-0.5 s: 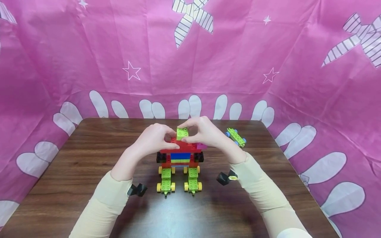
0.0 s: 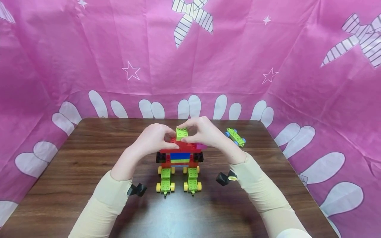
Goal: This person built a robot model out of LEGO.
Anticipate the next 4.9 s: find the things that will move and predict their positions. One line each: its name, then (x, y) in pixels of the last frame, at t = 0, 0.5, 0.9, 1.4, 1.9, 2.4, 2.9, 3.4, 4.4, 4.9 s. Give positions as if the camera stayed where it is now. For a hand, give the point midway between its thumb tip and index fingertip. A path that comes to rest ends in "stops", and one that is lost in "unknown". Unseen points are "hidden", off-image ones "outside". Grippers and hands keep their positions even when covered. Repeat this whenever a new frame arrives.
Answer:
right hand: (182, 135) (181, 136) (181, 136) (181, 136) (181, 136) (181, 136) (181, 136) (192, 125) (241, 125) (242, 133)

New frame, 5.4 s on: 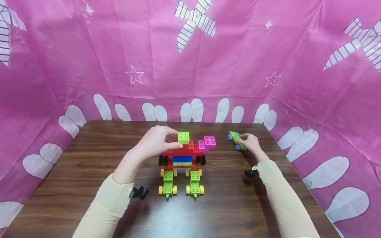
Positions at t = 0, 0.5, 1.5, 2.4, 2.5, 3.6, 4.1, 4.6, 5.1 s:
green car base with blue wheels: (237, 140) (237, 140) (230, 127) (216, 114) (212, 113) (186, 126) (185, 131) stops
left hand: (184, 141) (184, 142) (184, 141) (183, 140) (183, 140) (176, 124) (179, 125) (181, 128) (181, 129)
right hand: (243, 139) (243, 140) (238, 127) (221, 113) (217, 111) (190, 126) (188, 130) stops

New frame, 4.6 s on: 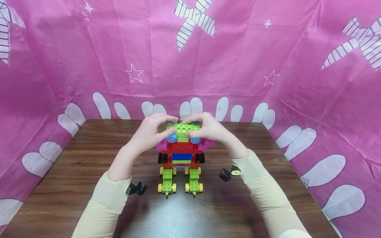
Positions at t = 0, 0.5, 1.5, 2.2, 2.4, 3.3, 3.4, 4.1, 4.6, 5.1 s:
left hand: (180, 126) (181, 128) (183, 130) (183, 130) (183, 130) (183, 130) (183, 130) (183, 130) (182, 128) (165, 120)
right hand: (186, 130) (186, 130) (192, 129) (192, 129) (192, 129) (192, 129) (192, 130) (192, 130) (193, 127) (212, 118)

